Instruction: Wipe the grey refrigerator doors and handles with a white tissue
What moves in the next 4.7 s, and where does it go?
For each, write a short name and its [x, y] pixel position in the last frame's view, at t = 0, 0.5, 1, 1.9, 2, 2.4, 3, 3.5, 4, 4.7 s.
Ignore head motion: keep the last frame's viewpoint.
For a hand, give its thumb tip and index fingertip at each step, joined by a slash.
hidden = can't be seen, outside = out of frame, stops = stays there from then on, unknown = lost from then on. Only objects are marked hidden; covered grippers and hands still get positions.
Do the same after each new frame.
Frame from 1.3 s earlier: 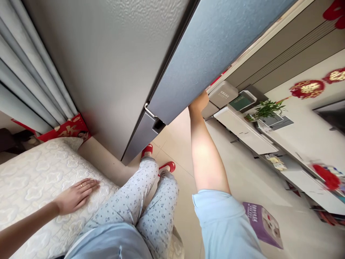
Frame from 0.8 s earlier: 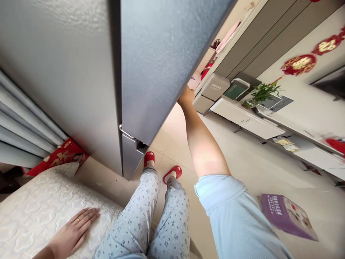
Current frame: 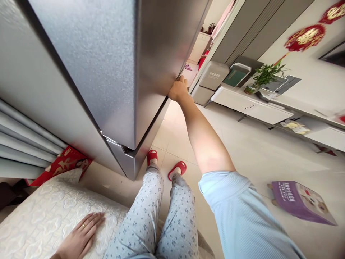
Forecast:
white tissue: [172, 89] [170, 92] [157, 116] [169, 96] [169, 97] [165, 106] [155, 128] [153, 134] [153, 134] [137, 146]
right hand: [164, 86]/[167, 91] [166, 93]/[165, 92] [151, 118]/[154, 118] [165, 93]/[164, 100] [165, 94]/[164, 101] [161, 103]/[161, 110] [150, 122]/[152, 131] [147, 129]/[148, 135] [148, 130]/[148, 133] [132, 145]/[139, 150]

